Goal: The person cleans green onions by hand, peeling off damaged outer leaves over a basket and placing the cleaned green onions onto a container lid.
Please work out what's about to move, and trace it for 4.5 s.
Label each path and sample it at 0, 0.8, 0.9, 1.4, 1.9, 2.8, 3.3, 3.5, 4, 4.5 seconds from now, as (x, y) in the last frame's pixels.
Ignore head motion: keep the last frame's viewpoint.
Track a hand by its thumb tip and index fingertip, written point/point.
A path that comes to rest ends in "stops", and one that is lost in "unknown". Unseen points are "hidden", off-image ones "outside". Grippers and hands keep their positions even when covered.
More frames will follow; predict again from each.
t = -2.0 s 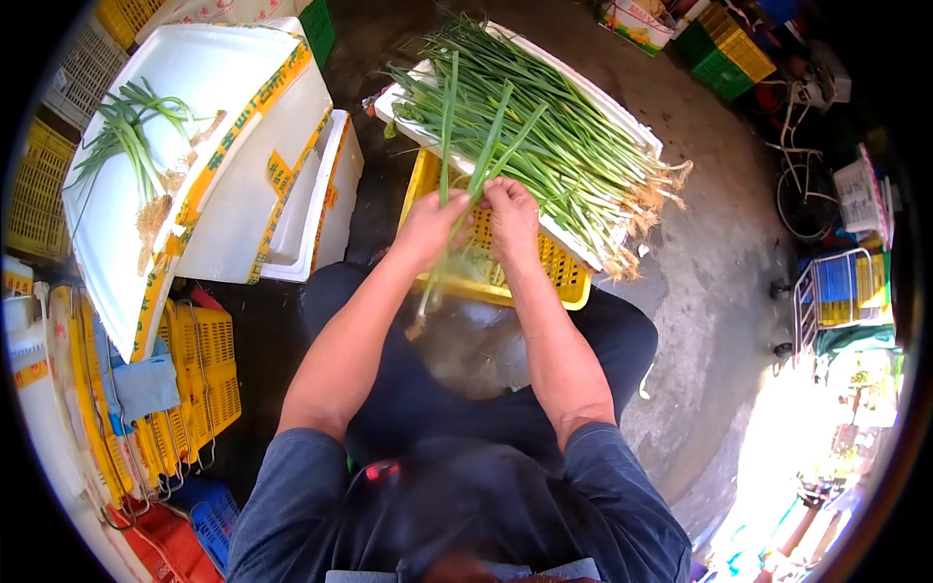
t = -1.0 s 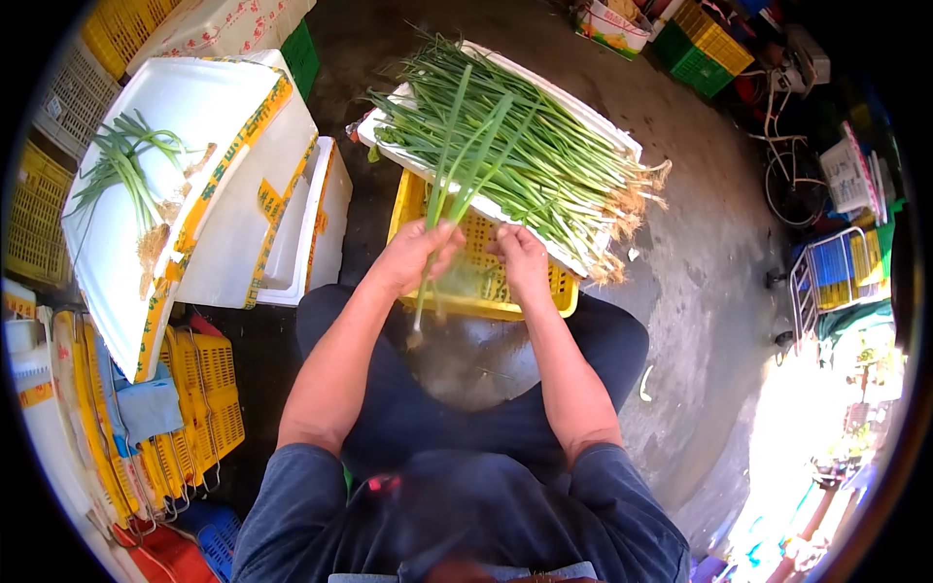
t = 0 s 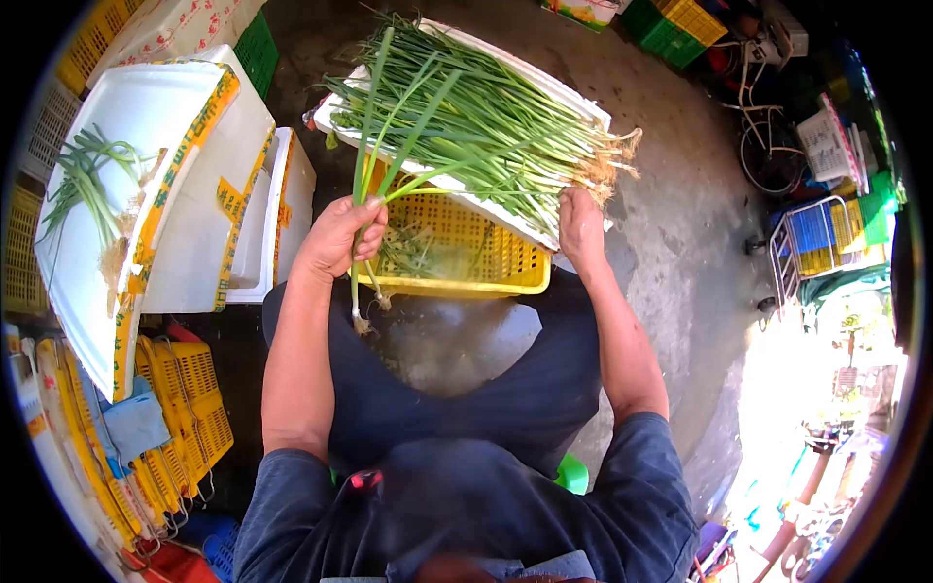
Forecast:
small bunch of green onions: (364, 207) (337, 188) (336, 189) (332, 193) (341, 194) (380, 204) (397, 211) (390, 208) (405, 210) (404, 206)
green onion outer leaf: hidden hidden hidden hidden hidden hidden (437, 146) (456, 161) (474, 162) (480, 173)
left hand: (379, 201)/(382, 223) (331, 168)/(351, 174) (329, 169)/(350, 174) (328, 168)/(344, 179) (356, 171)/(358, 179) (400, 191)/(408, 197) (418, 205)/(419, 216) (410, 194)/(416, 202) (429, 211)/(433, 220) (423, 209)/(424, 223)
right hand: (567, 199)/(566, 194) (525, 178)/(528, 175) (536, 171)/(538, 175) (481, 226)/(486, 213) (527, 206)/(532, 202) (430, 297)/(435, 285) (427, 177)/(430, 186) (440, 178)/(439, 186) (461, 172)/(458, 179) (464, 179)/(457, 188)

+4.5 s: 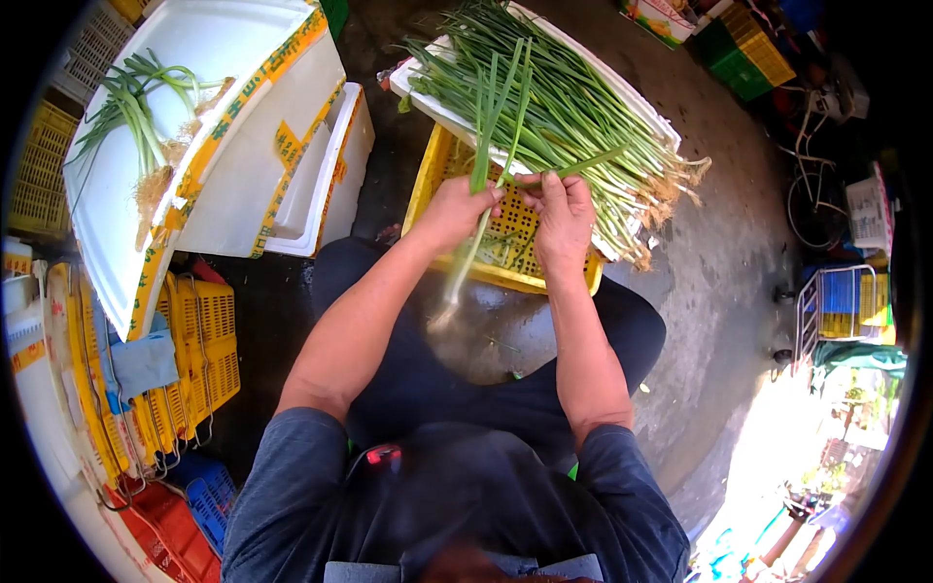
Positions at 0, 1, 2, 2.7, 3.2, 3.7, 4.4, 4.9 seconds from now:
small bunch of green onions: (481, 187) (473, 181) (420, 168) (412, 165) (405, 158) (424, 164) (461, 192) (469, 191)
green onion outer leaf: (569, 171) (570, 187) (547, 331) (634, 337) hidden hidden hidden hidden
left hand: (501, 194)/(498, 207) (495, 188)/(500, 189) (425, 143)/(430, 150) (397, 134)/(409, 138) (414, 128)/(414, 135) (445, 141)/(440, 147) (491, 183)/(489, 184) (500, 195)/(500, 192)
right hand: (552, 174)/(542, 181) (559, 190)/(552, 197) (540, 344)/(540, 346) (634, 342)/(626, 339) (580, 226)/(586, 214) (593, 225)/(595, 226) (496, 254)/(495, 247) (503, 233)/(499, 238)

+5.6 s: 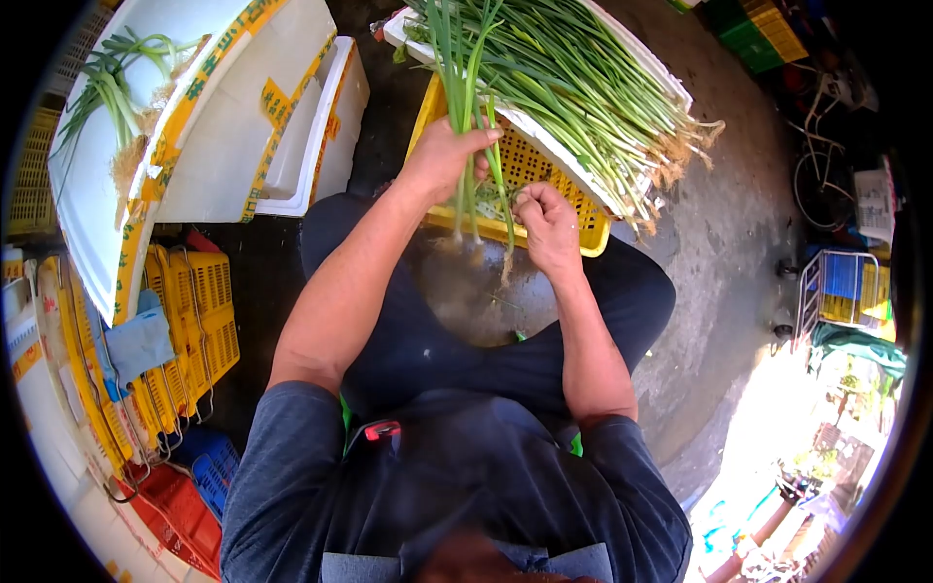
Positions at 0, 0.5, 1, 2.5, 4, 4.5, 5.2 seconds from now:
small bunch of green onions: (465, 134) (467, 134) (469, 136) (425, 124) (454, 128) (461, 134) (469, 137)
left hand: (499, 132)/(493, 133) (498, 132)/(491, 134) (507, 134)/(494, 135) (442, 99)/(436, 99) (487, 121)/(481, 120) (491, 126)/(491, 124) (497, 139)/(503, 131)
right hand: (520, 198)/(516, 201) (506, 186)/(504, 188) (510, 188)/(508, 190) (631, 263)/(624, 262) (498, 191)/(497, 196) (497, 200)/(494, 205) (501, 192)/(494, 202)

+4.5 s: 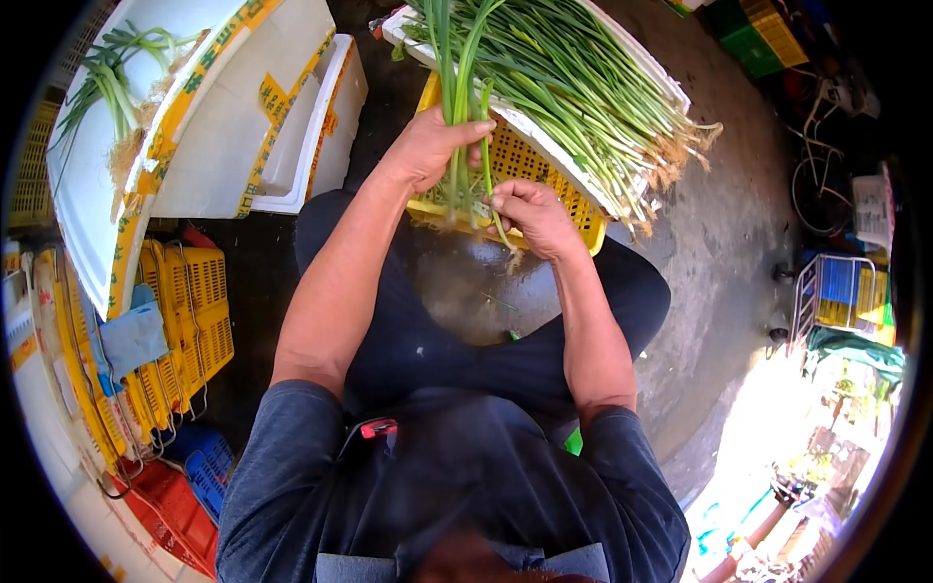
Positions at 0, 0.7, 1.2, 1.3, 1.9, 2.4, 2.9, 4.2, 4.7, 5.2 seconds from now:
small bunch of green onions: (458, 131) (465, 135) (463, 130) (458, 128) (431, 127) (436, 132) (435, 131) (472, 211) (495, 220) (500, 224)
left hand: (488, 124)/(488, 122) (494, 137)/(500, 130) (491, 130)/(498, 121) (485, 121)/(491, 116) (442, 98)/(446, 98) (462, 116)/(464, 107) (460, 122)/(467, 131) (486, 238)/(476, 249) (510, 256)/(500, 266) (509, 258)/(500, 268)
right hand: (492, 198)/(490, 203) (497, 191)/(490, 200) (507, 184)/(499, 192) (517, 180)/(507, 186) (555, 241)/(548, 252) (559, 192)/(557, 175) (521, 207)/(521, 212) (626, 202)/(627, 210) (590, 169)/(595, 152) (575, 172)/(583, 169)

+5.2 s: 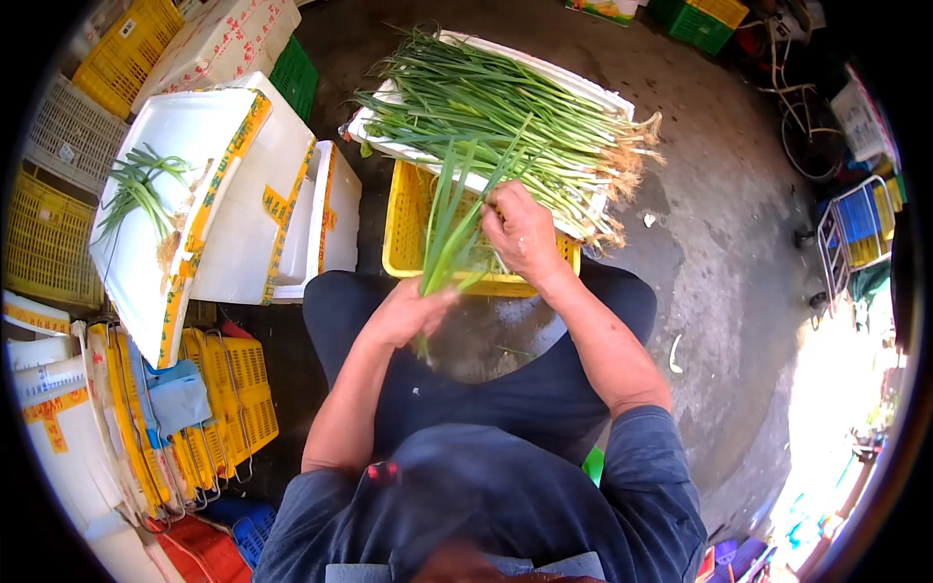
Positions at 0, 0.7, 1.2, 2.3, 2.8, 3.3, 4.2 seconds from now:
small bunch of green onions: (439, 265) (432, 261) (429, 262) (450, 276) (458, 269) (428, 268) (418, 262)
left hand: (456, 291)/(453, 303) (448, 284)/(445, 295) (443, 290)/(441, 300) (458, 308)/(454, 316) (470, 296)/(463, 305) (443, 289)/(438, 298) (431, 287)/(425, 297)
right hand: (489, 207)/(493, 202) (545, 208)/(549, 210) (546, 197)/(545, 190) (549, 199)/(531, 186) (547, 178)/(545, 171) (618, 157)/(610, 155) (549, 204)/(541, 187)

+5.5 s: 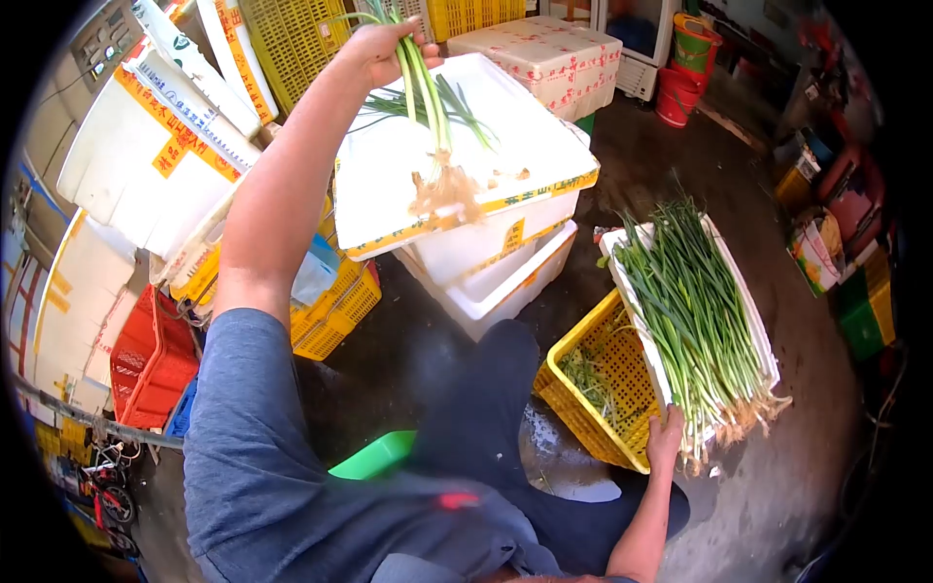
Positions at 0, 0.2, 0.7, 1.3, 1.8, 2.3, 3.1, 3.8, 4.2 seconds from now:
small bunch of green onions: (418, 80) (432, 117) (432, 138) stops
single green onion: hidden hidden hidden hidden hidden hidden (647, 321) (632, 333) (616, 312)
left hand: (413, 20)/(424, 30) (425, 72)/(426, 85) (445, 137)/(421, 127) (585, 274)/(583, 236) (623, 364)/(618, 352) (633, 359)/(630, 348) (640, 340)/(640, 344) (637, 333)/(632, 342) (621, 308)/(620, 316)
right hand: (655, 419)/(671, 407) (653, 422)/(670, 409) (658, 421)/(674, 409) (670, 414)/(670, 410) (685, 393)/(683, 395) (689, 380)/(694, 379) (638, 367)/(634, 365) (654, 375)/(648, 372) (684, 418)/(675, 414)

